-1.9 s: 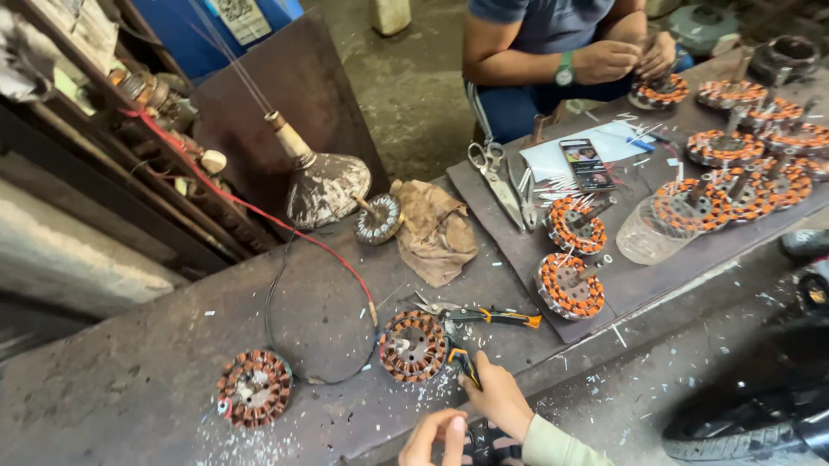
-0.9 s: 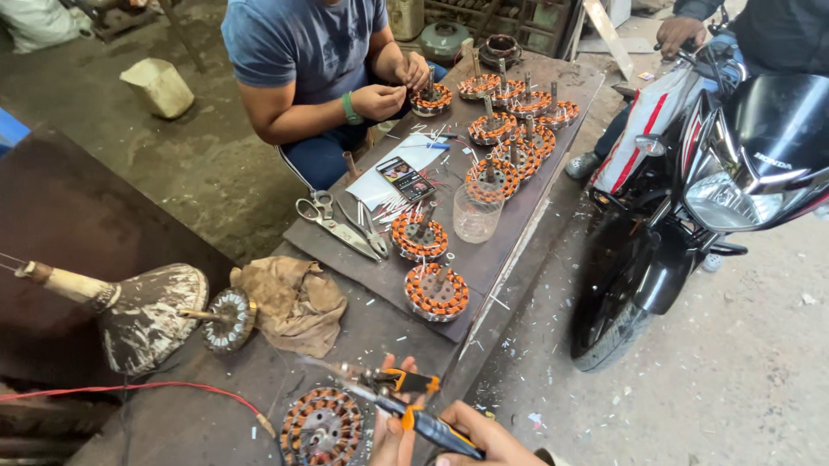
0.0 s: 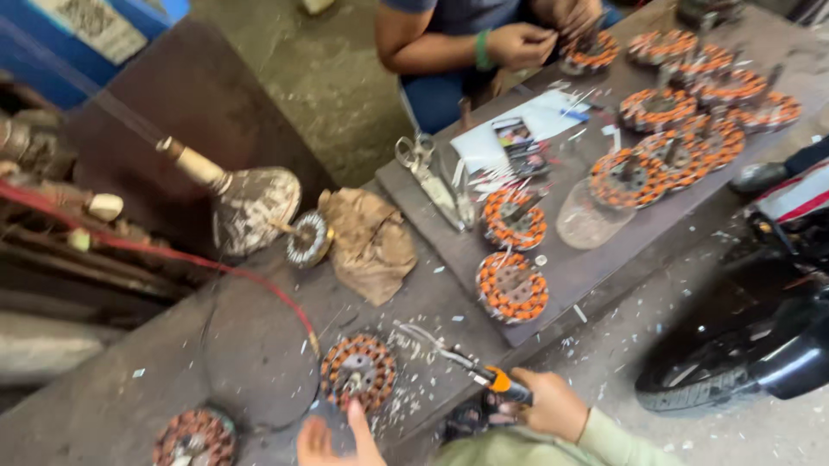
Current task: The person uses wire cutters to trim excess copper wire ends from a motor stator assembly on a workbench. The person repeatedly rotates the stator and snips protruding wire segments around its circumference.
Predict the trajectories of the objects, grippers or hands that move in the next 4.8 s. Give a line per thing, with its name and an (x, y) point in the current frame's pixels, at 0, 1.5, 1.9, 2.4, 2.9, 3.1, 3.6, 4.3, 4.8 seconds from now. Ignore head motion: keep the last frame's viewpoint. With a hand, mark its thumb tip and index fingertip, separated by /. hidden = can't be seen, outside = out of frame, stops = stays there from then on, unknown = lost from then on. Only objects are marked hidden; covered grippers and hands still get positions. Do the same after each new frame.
orange and black handled snips: (474, 369) (502, 431) (494, 422) (487, 422) (482, 412) (477, 412) (476, 406) (468, 408) (482, 414)
copper-wound motor stator: (358, 373) (363, 374) (363, 371) (371, 367) (373, 367) (374, 371) (377, 368) (384, 369) (392, 364)
left hand: (373, 389)/(309, 397) (396, 352)/(383, 350) (397, 354)/(380, 351) (397, 354)/(379, 345) (393, 357)/(377, 347) (391, 358)/(375, 348) (395, 353)/(380, 341) (397, 347)/(383, 336) (411, 346)/(410, 335)
right hand: (504, 410)/(499, 382) outside/(540, 449) (536, 442)/(535, 428) (531, 444)/(525, 424) (522, 431)/(520, 411) (510, 431)/(517, 404) (510, 424)/(515, 407) (500, 436)/(498, 396) (521, 448)/(522, 430)

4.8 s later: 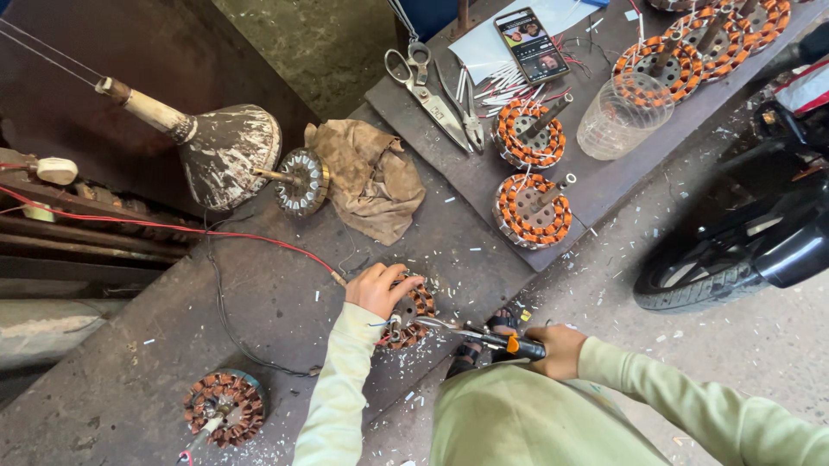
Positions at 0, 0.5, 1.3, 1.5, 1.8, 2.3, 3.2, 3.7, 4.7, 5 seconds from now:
orange and black handled snips: (490, 338) (519, 330) (481, 331) (480, 336) (484, 338) (481, 344) (472, 336) (477, 349) (481, 337) (514, 313)
copper-wound motor stator: (400, 313) (404, 317) (384, 327) (383, 331) (386, 329) (393, 324) (383, 335) (392, 339) (393, 324) (386, 318)
left hand: (415, 285)/(412, 273) (416, 287)/(413, 274) (403, 289)/(381, 288) (399, 290)/(379, 294) (404, 291)/(387, 291) (417, 298)/(391, 293) (406, 291)/(377, 299) (404, 290)/(384, 304) (400, 276)/(392, 269) (391, 353)/(395, 349)
right hand: (530, 365)/(529, 348) (569, 354)/(565, 342) (526, 344)/(523, 328) (519, 355)/(521, 329) (526, 350)/(525, 333) (517, 359)/(520, 335) (514, 354)/(507, 329) (518, 369)/(511, 342) (507, 366)/(503, 325) (525, 363)/(544, 334)

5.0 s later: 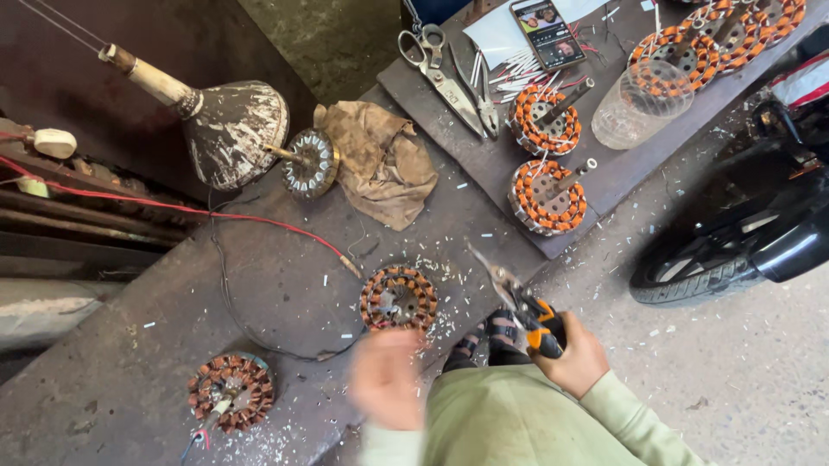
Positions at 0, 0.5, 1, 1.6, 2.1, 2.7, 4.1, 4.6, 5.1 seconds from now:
orange and black handled snips: (521, 300) (472, 290) (493, 303) (515, 310) (493, 312) (487, 323) (477, 323) (479, 322) (488, 329)
left hand: (405, 335)/(409, 331) (498, 273)/(503, 285) (462, 318)/(453, 298) (384, 253)/(385, 270) (379, 255)/(377, 272) (376, 261)/(373, 274) (380, 256)/(376, 267) (371, 264)/(371, 275) (372, 252)/(372, 264)
right hand: (532, 350)/(550, 321) (514, 365)/(508, 311) (522, 362)/(520, 346) (565, 338)/(573, 320) (537, 330)/(541, 320) (522, 338)/(530, 322) (505, 344)/(517, 326) (511, 350)/(515, 317) (513, 361)/(524, 347)

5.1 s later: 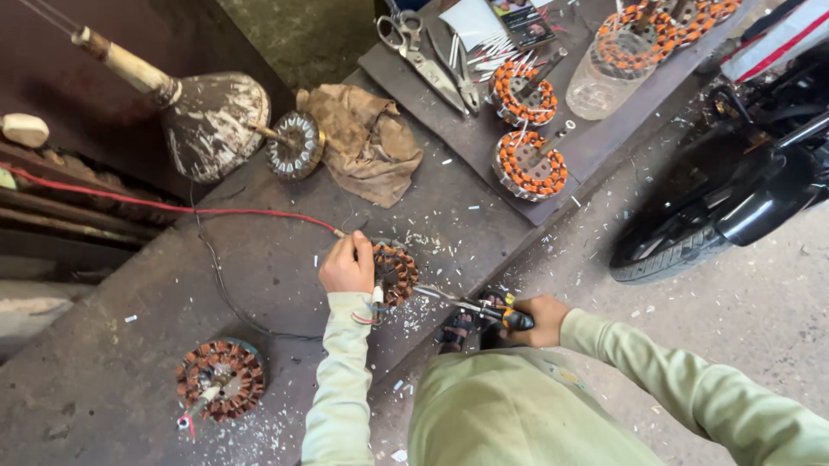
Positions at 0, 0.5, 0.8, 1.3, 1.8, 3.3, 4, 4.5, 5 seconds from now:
orange and black handled snips: (479, 308) (476, 305) (468, 309) (468, 309) (466, 305) (481, 310) (485, 285) (472, 291) (460, 330)
copper-wound motor stator: (385, 273) (389, 274) (384, 278) (384, 282) (381, 283) (391, 281) (391, 279) (388, 279) (389, 296)
left hand: (361, 232)/(362, 246) (369, 237)/(366, 251) (358, 242)/(357, 256) (356, 245)/(355, 260) (353, 244)/(355, 257) (373, 237)/(372, 252) (383, 232)/(376, 251) (381, 231)/(373, 250) (375, 248)/(370, 263)
right hand: (505, 337)/(515, 324) (511, 324)/(511, 314) (499, 325)/(502, 312) (498, 328)/(494, 302) (496, 320)/(490, 302) (520, 331)/(508, 308) (516, 306)/(519, 302) (504, 310)/(505, 295) (487, 331)/(471, 301)

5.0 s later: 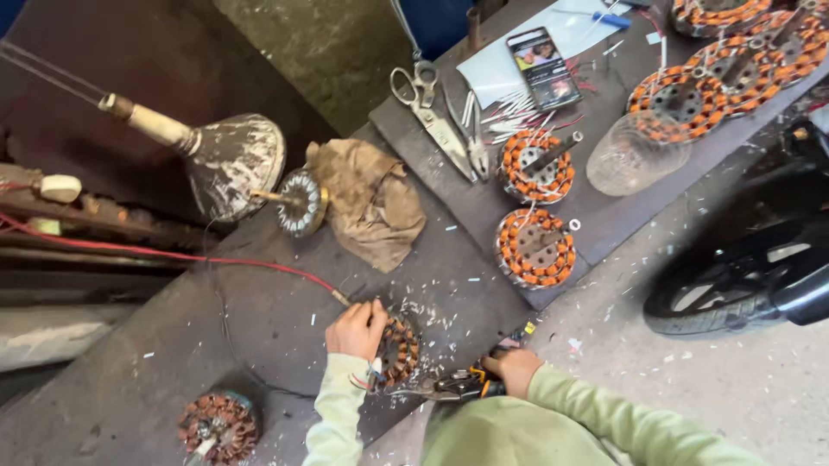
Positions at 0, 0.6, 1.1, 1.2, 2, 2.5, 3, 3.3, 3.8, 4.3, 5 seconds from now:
orange and black handled snips: (459, 384) (468, 358) (472, 378) (481, 372) (466, 375) (491, 371) (501, 374) (490, 364) (487, 357) (462, 342) (472, 363)
left hand: (375, 301)/(370, 313) (382, 303)/(374, 318) (370, 301)/(366, 317) (381, 305)/(375, 319) (393, 286)/(388, 296) (400, 297)/(388, 311) (407, 301)/(394, 316) (401, 297)/(387, 314) (369, 311)/(368, 313) (365, 308)/(365, 308) (362, 324)/(362, 321)
right hand: (486, 391)/(474, 355) (503, 379)/(507, 361) (487, 386)/(479, 340) (503, 390)/(493, 346) (484, 393)/(475, 351) (524, 403)/(530, 377) (525, 411)/(554, 404) (520, 401)/(544, 379) (510, 399)/(531, 393) (478, 380)/(494, 355) (477, 390)/(494, 419)

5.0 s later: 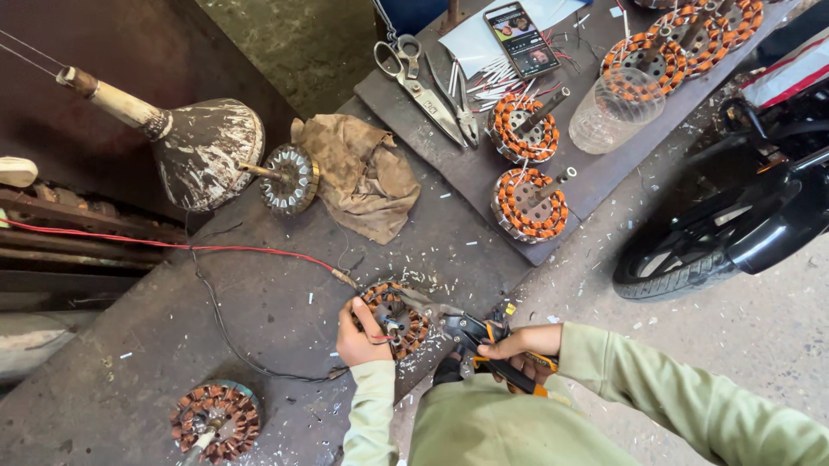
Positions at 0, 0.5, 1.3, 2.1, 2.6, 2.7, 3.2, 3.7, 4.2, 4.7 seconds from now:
orange and black handled snips: (471, 330) (462, 327) (466, 341) (460, 322) (471, 342) (460, 342) (453, 324) (458, 322) (454, 326) (451, 324)
left hand: (358, 301)/(357, 300) (361, 297)/(360, 296) (359, 295)/(359, 293) (353, 281)/(356, 285) (351, 274)/(350, 275) (352, 274)/(352, 276) (357, 277)/(360, 279) stops
right hand: (480, 355)/(497, 383) (481, 355)/(486, 330) (482, 369)/(479, 388) (474, 357)/(486, 317) (489, 386)/(481, 359) (484, 386)/(478, 374) (486, 356)/(482, 319) (484, 357)/(483, 325) (472, 356)/(471, 326) (485, 359)/(482, 325)

